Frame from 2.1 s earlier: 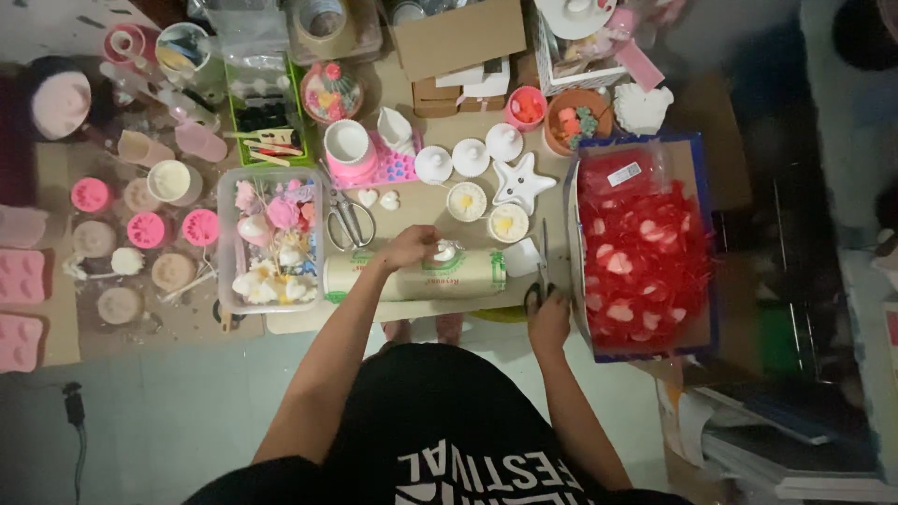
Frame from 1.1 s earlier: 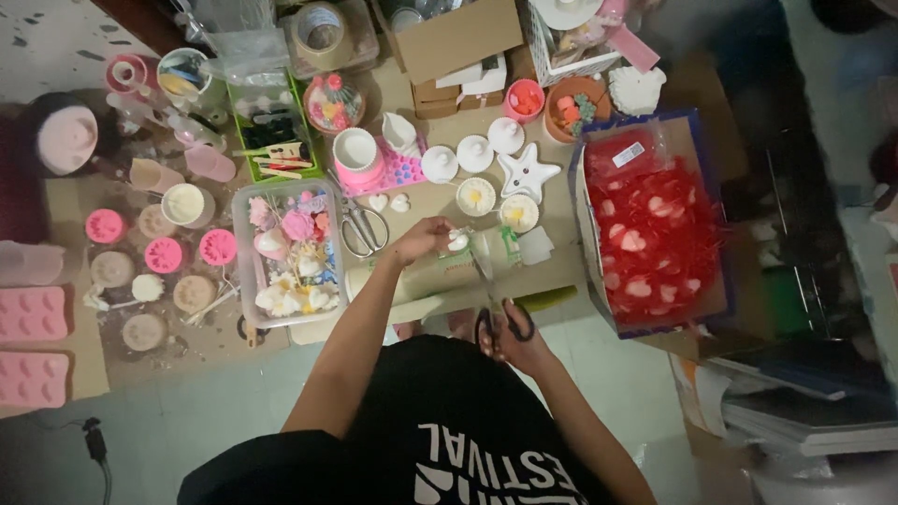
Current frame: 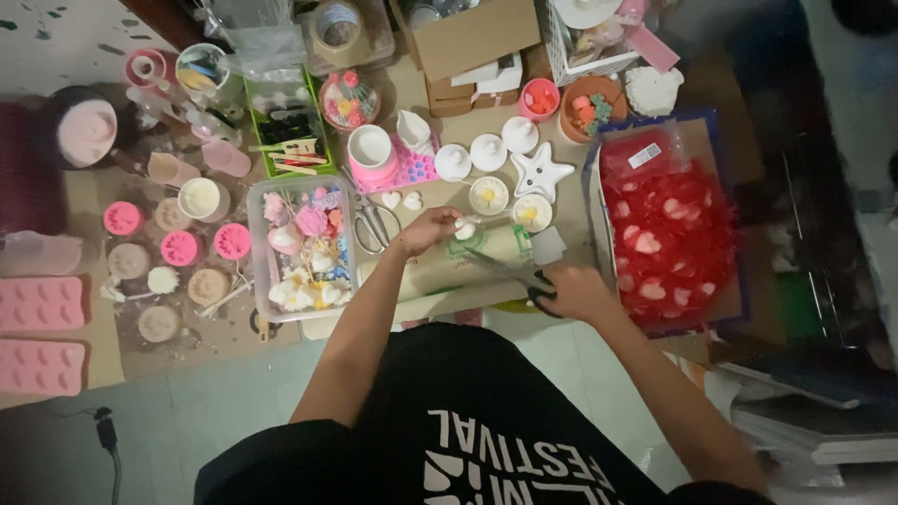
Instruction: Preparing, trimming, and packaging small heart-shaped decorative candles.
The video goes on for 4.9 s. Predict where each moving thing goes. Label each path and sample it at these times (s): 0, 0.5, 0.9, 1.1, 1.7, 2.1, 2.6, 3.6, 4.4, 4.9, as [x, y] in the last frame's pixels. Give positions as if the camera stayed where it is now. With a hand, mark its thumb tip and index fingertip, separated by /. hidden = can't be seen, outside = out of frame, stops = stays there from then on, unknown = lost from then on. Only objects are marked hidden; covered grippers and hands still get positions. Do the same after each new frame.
black-handled scissors: [522, 278] [486, 281] [581, 274] [573, 261] hidden hidden hidden hidden [559, 277] [559, 277]
small white heart candle: [464, 230] [470, 228] [488, 189] [507, 188] [487, 213] [489, 232] [489, 274] [499, 305] [475, 203] [493, 224]
left hand: [462, 226]/[465, 223] [465, 226]/[468, 222] [476, 187]/[486, 183] [487, 185]/[499, 182] [466, 212]/[478, 203] [463, 230]/[475, 216] [475, 267]/[483, 252] [485, 291]/[494, 278] [457, 198]/[465, 174] [483, 237]/[482, 204]
right hand: [538, 299]/[545, 275] [499, 306]/[511, 301] [568, 292]/[586, 297] [564, 280]/[586, 281] [516, 237]/[522, 234] [499, 236]/[505, 221] [484, 259]/[506, 256] [487, 291]/[506, 259] [536, 201]/[529, 192] [522, 191]/[523, 185]

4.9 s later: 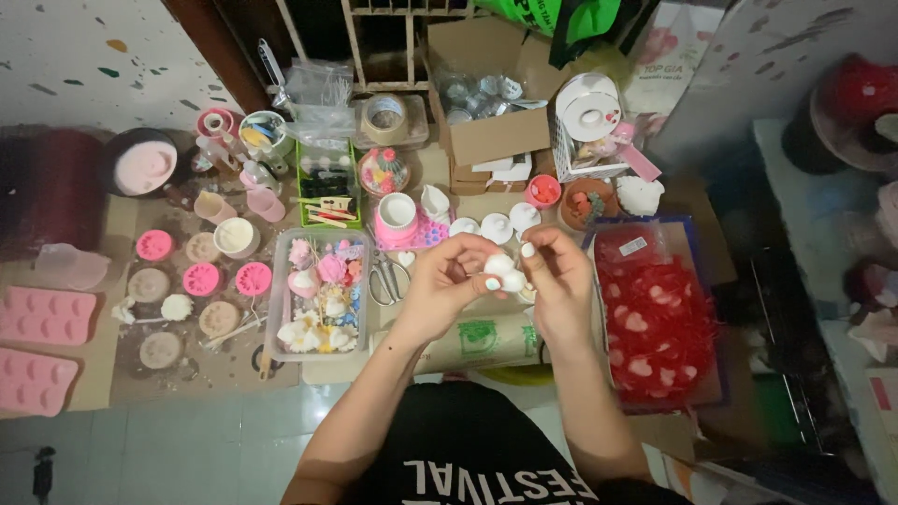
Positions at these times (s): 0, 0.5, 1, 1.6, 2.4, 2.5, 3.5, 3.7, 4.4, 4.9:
small white heart candle: [504, 272] [514, 288] [520, 287] [514, 269] [511, 293] [511, 297] [300, 276] [303, 276] [315, 276] [315, 276]
roll of cling film with green print: [456, 341] [456, 341] [456, 341] [456, 341] [456, 341] [456, 341] [456, 341] [456, 341] [447, 331] [440, 324]
left hand: [497, 279]/[497, 253] [508, 297]/[514, 273] [520, 296]/[527, 243] [519, 282]/[494, 223] [512, 302]/[516, 254] [503, 303]/[511, 256] [301, 271]/[289, 268] [292, 278]/[277, 272] [452, 322]/[452, 308] [495, 323]/[495, 318]
right hand: [528, 249]/[529, 245] [511, 276]/[497, 280] [533, 295]/[537, 273] [529, 277]/[536, 258] [524, 275]/[513, 265] [523, 282]/[511, 273] [559, 330]/[555, 336] [571, 342]/[568, 349] [526, 343]/[526, 337] [521, 325]/[519, 326]

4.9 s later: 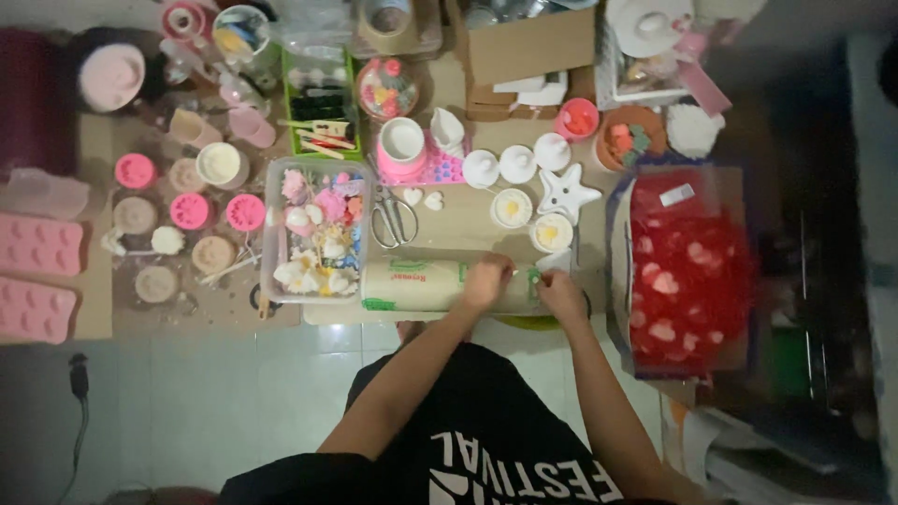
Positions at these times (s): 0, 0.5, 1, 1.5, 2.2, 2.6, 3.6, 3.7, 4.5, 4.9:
black-handled scissors: [578, 285] [578, 285] [578, 285] [578, 285] [578, 285] [578, 285] [578, 285] [578, 285] [577, 293] [582, 334]
small white heart candle: [434, 201] [431, 192] [440, 211] [549, 218] [522, 250] [521, 252] [526, 256] [525, 256] [533, 262] [533, 255]
left hand: [510, 274]/[510, 268] [510, 294]/[511, 281] [509, 286]/[510, 274] [518, 261]/[514, 260] [518, 242]/[522, 237] [518, 240]/[522, 235] [517, 243]/[521, 231] [517, 243]/[520, 231] [524, 259]/[524, 255] [525, 251]/[526, 247]
right hand: [537, 276]/[535, 276] [439, 208]/[438, 185] [440, 219]/[439, 203] [547, 224]/[542, 211] [529, 258]/[519, 245] [527, 259]/[517, 248] [519, 265]/[517, 250] [519, 265]/[519, 251] [564, 309]/[582, 303] [576, 347]/[576, 348]

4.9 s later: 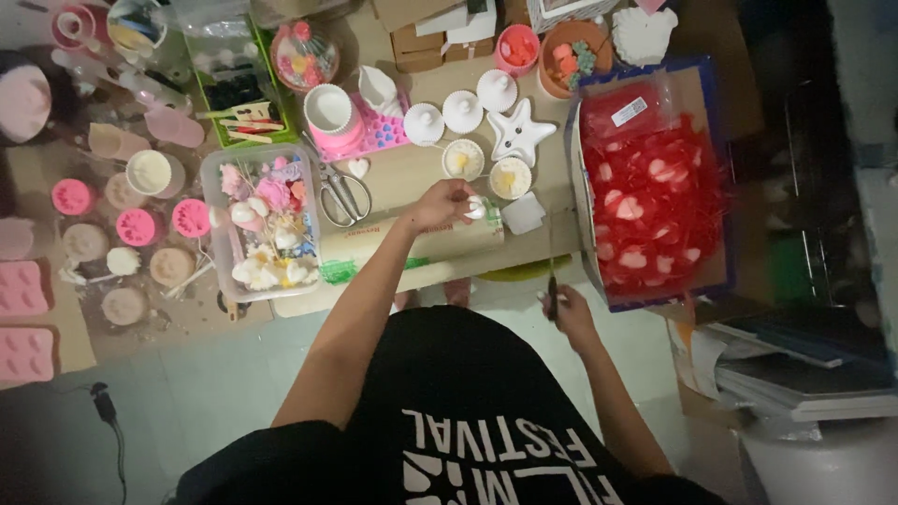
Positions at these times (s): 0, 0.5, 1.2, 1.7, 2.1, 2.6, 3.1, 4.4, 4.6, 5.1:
black-handled scissors: [551, 281] [528, 265] [497, 259] [546, 238] [536, 266] stops
small white heart candle: [476, 209] [477, 211] [476, 203] [497, 160] [508, 184] [487, 198] [490, 236] [465, 284] [451, 235] [453, 250]
left hand: [474, 206]/[476, 202] [475, 210]/[478, 203] [471, 202]/[473, 193] [480, 156]/[490, 150] [478, 189]/[494, 170] [456, 207]/[478, 183] [462, 247]/[483, 224] [441, 293]/[477, 251] [441, 257]/[448, 215] [450, 265]/[447, 228]
right hand: [544, 296]/[547, 296] [541, 293]/[559, 274] [504, 284]/[517, 264] [537, 251]/[557, 256] [579, 230]/[556, 187] [521, 209]/[522, 211] [491, 232]/[509, 219] [484, 283]/[483, 261] [509, 260]/[522, 223] [485, 257]/[504, 247]

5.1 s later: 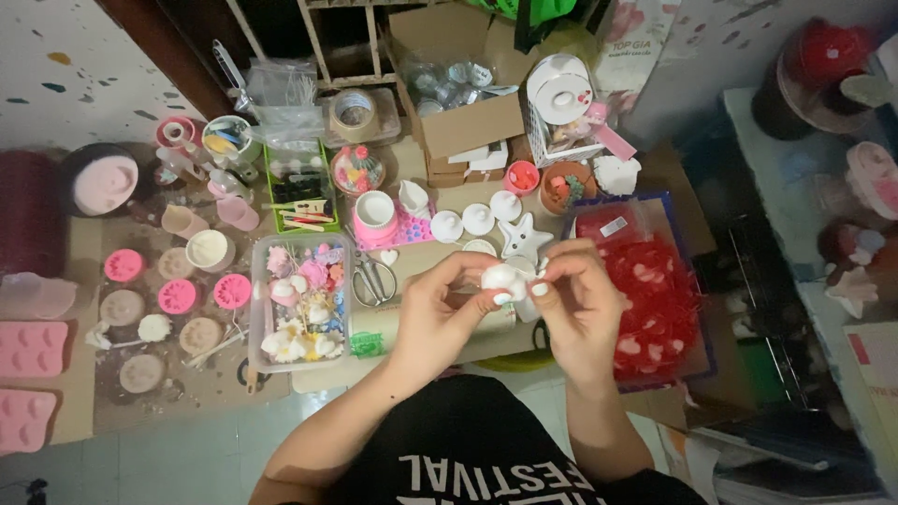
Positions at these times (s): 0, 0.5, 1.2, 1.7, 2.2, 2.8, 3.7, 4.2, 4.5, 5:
small white heart candle: [504, 282] [510, 289] [520, 299] [515, 279] [507, 269] [500, 280] [492, 306] [335, 330] [290, 337] [279, 332]
left hand: [500, 294]/[499, 268] [502, 299]/[507, 274] [517, 310]/[511, 255] [518, 299]/[516, 222] [501, 278]/[457, 210] [493, 290]/[482, 237] [468, 316]/[482, 298] [326, 330]/[324, 324] [283, 347]/[280, 339] [294, 339]/[286, 329]
right hand: [528, 285]/[541, 278] [527, 263]/[521, 259] [513, 282]/[499, 285] [526, 300]/[532, 279] [519, 283]/[539, 247] [530, 256]/[528, 251] [475, 284]/[462, 282] [479, 310]/[472, 311] [531, 308]/[525, 308] [533, 316]/[536, 312]

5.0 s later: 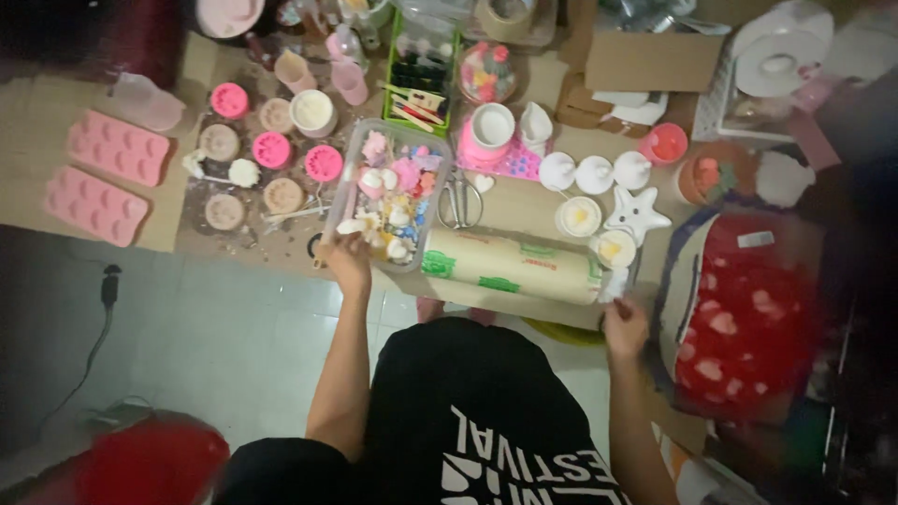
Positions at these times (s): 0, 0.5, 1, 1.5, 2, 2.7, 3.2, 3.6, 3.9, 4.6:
small white heart candle: [484, 182] [484, 182] [484, 182] [484, 182] [484, 182] [479, 179] [482, 176] [474, 190] [478, 229] [469, 236]
roll of cling film with green print: [511, 267] [514, 277] [522, 290] [526, 289] [526, 278] [525, 260] [526, 256] [521, 255] [520, 265] [515, 270]
left hand: [365, 242]/[361, 230] [436, 255]/[424, 245] [442, 288]/[435, 277] [449, 280]/[437, 254] [462, 235]/[464, 228] [470, 242]/[472, 238] [465, 244]/[468, 240] [468, 232]/[471, 227] [469, 223]/[473, 219] [464, 213]/[473, 210]
right hand: [609, 302]/[614, 299] [585, 301]/[583, 298] [545, 301]/[557, 283] [478, 250]/[478, 247] [484, 223]/[485, 220] [477, 180]/[489, 173] [478, 180]/[490, 179] [478, 194]/[484, 184] [483, 232]/[474, 216] [487, 228]/[470, 213]

